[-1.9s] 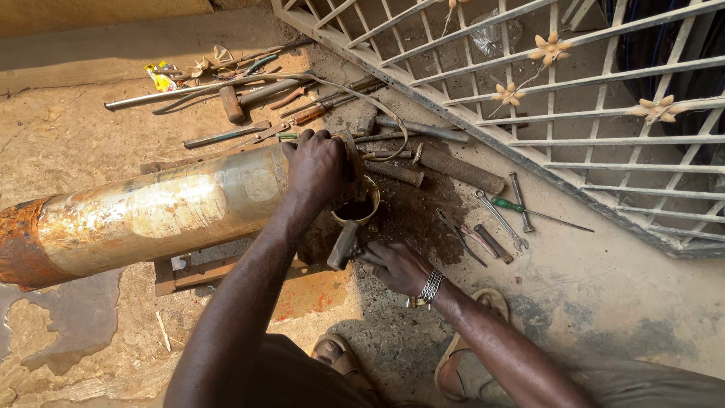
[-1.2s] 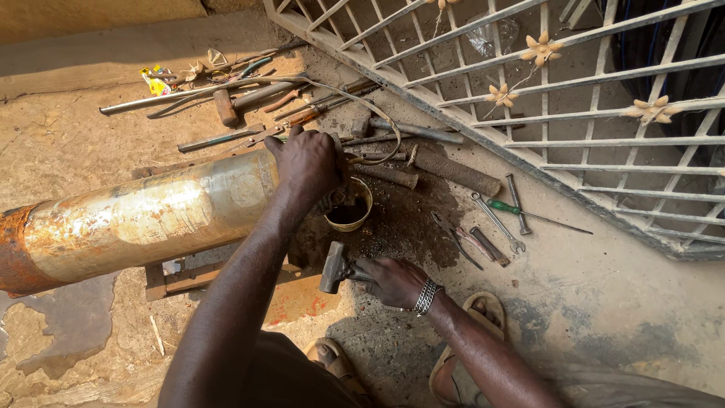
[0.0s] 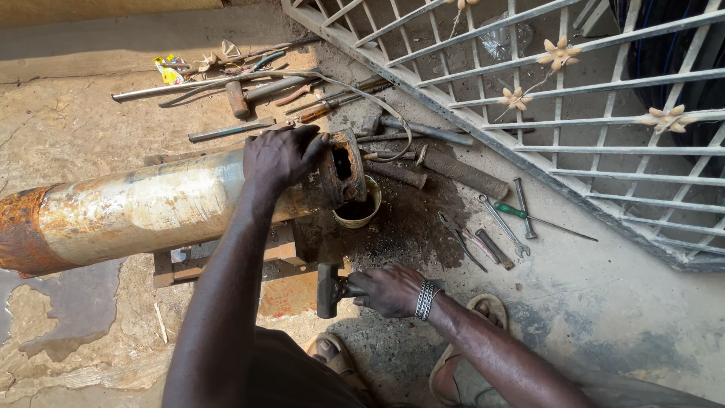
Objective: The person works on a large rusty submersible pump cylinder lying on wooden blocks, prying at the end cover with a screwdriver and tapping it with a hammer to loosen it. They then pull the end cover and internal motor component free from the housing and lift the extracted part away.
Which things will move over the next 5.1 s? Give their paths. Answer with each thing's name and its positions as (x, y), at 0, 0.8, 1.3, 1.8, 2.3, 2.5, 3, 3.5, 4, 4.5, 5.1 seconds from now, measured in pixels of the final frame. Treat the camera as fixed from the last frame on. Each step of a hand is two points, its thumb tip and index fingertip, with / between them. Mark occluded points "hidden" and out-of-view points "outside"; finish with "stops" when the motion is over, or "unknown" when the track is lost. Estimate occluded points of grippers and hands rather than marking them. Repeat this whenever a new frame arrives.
rusty submersible pump cylinder: (172, 207) (176, 207) (180, 206) (182, 201) (186, 203) (182, 204) (183, 201) (190, 214) stops
small sledgehammer with metal handle: (338, 290) (336, 292) (349, 290) (370, 231) (360, 248) (367, 254) (420, 218) (352, 65) (322, 45) (347, 115) (308, 44)
left hand: (327, 137)/(312, 128) (341, 142)/(321, 128) (342, 146)/(323, 135) (338, 141)/(321, 131) (342, 142)/(322, 131) (343, 147)/(324, 138) (337, 144)/(325, 140) (362, 183)/(342, 183) (372, 186)/(352, 187) (370, 184)/(350, 187) (372, 191)/(361, 191)
right hand: (381, 286)/(358, 269) (368, 295)/(368, 279) (375, 282)/(372, 266) (378, 265)/(373, 253) (374, 267)/(382, 260) (387, 266)/(385, 248) (426, 240)/(413, 208) (360, 87)/(357, 54) (338, 85)/(338, 65) (360, 99)/(350, 90) (332, 68)/(340, 57)

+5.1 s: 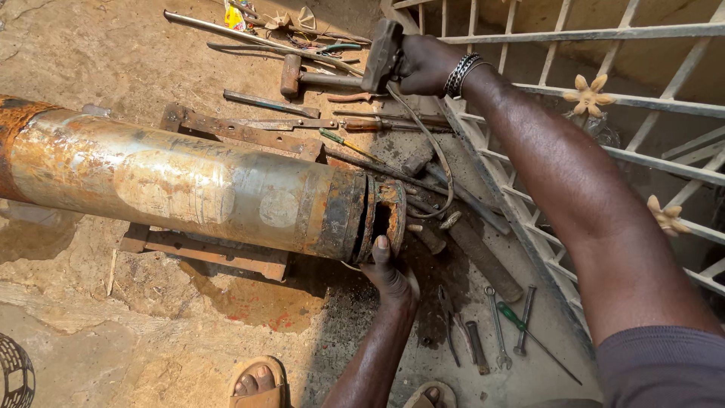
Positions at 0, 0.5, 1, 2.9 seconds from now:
rusty submersible pump cylinder: (187, 184) (185, 189) (182, 181) (250, 195)
small sledgehammer with metal handle: (391, 58) (420, 164) (432, 220) hidden
left hand: (384, 242)/(373, 227) (378, 257)/(368, 240) (356, 198)/(355, 195) (272, 151)/(286, 156)
right hand: (403, 94)/(417, 87) (432, 179)/(428, 145) (422, 226)/(437, 226) unknown

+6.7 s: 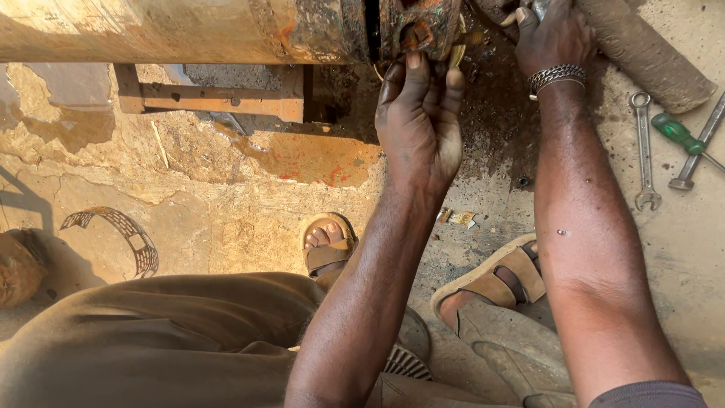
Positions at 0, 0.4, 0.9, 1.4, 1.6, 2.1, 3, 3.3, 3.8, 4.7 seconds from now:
rusty submersible pump cylinder: (170, 25) outside (186, 5) (165, 4) (165, 8) (163, 2) (170, 8) (160, 10) (169, 9) outside
small sledgehammer with metal handle: hidden (565, 2) outside outside outside outside outside outside (651, 9) (651, 9)
left hand: (410, 61)/(416, 57) (422, 69)/(424, 63) (460, 40)/(433, 25) (462, 18)/(427, 18) (463, 32)/(433, 25) (455, 41)/(433, 29) (449, 60)/(439, 35) (467, 57)/(424, 61) (486, 14)/(450, 25) (471, 29)/(449, 3)

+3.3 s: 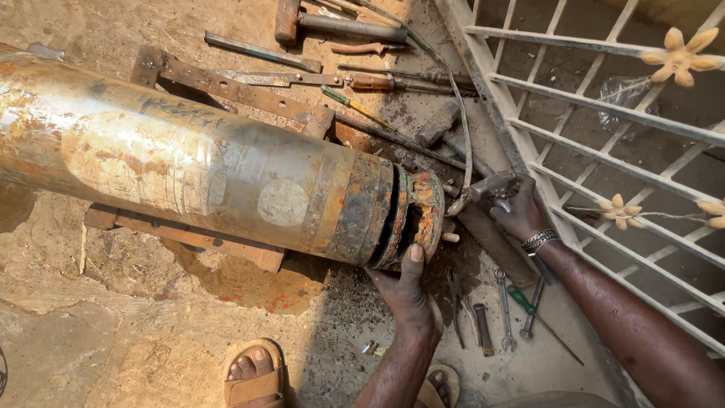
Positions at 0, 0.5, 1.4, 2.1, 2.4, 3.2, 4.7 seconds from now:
rusty submersible pump cylinder: (176, 159) (180, 156) (195, 134) (177, 130) (186, 125) (186, 137) (182, 171)
small sledgehammer with metal handle: (501, 197) (505, 230) (505, 230) hidden hidden hidden (489, 209)
left hand: (414, 250)/(374, 230) (427, 227)/(397, 215) (413, 225)/(394, 195) (423, 199)/(394, 193) (433, 197)/(419, 187) (423, 209)/(390, 194) (381, 268)/(386, 241)
right hand: (487, 203)/(520, 163) (462, 134)/(459, 122) (406, 123)/(410, 129) (358, 133)/(379, 134) (369, 126)/(390, 119) (373, 122)/(402, 129) (477, 223)/(493, 214)

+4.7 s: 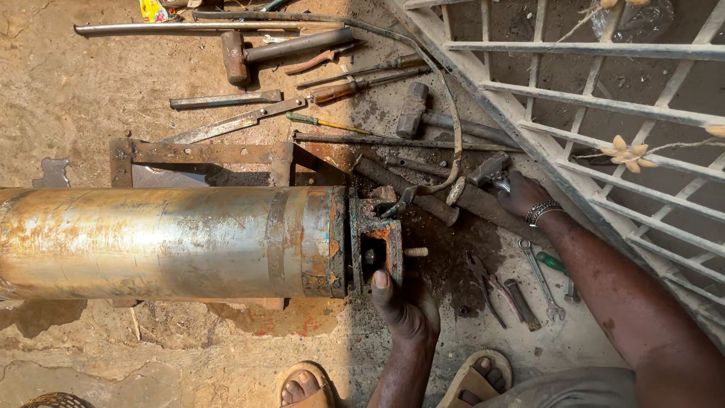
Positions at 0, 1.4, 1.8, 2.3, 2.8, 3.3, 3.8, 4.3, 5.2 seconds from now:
rusty submersible pump cylinder: (170, 244) (177, 221) (187, 220) (186, 225) (189, 224) (194, 222) (192, 228) (194, 237) (189, 263)
small sledgehammer with metal handle: (496, 178) (416, 41) (417, 78) (387, 9) outside outside (472, 75) (531, 202) hidden
left hand: (382, 279)/(386, 247) (398, 248)/(381, 222) (403, 247)/(392, 221) (408, 252)/(395, 225) (408, 255)/(391, 227) (412, 261)/(393, 231) (412, 263)/(397, 234) (510, 286)/(463, 257) (198, 202)/(161, 181)
right hand: (492, 194)/(508, 178) (438, 76)/(445, 54) (442, 75)/(442, 63) (428, 33)/(424, 17) (444, 31)/(443, 5) outside (475, 118)/(483, 90) (504, 204)/(515, 214) (318, 105)/(311, 87)

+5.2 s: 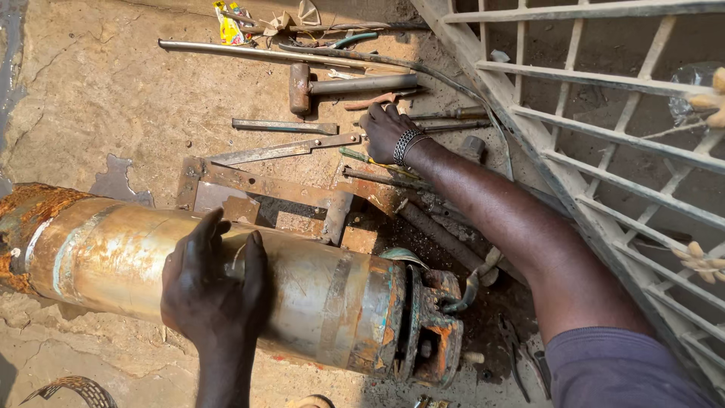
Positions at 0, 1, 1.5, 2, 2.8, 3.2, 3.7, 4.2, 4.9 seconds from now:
rusty submersible pump cylinder: (227, 283) (215, 265) (225, 281) (212, 274) stops
teal-handled pliers: (352, 41) (352, 41) (333, 50) (452, 252) (442, 213) (430, 215) hidden hidden (431, 192)
left hand: (250, 236)/(221, 213) (286, 242)/(266, 226) (263, 222)/(255, 211) (454, 202)/(471, 170) (475, 176)/(465, 156) (461, 168)/(452, 153) unknown
right hand: (370, 141)/(366, 123) (360, 46)/(363, 42) (348, 56)/(359, 41) (490, 281)/(502, 274) (453, 336)/(477, 338) (450, 287)/(490, 328) (432, 227)/(459, 245) (424, 245)/(449, 254) (407, 223)/(449, 150)

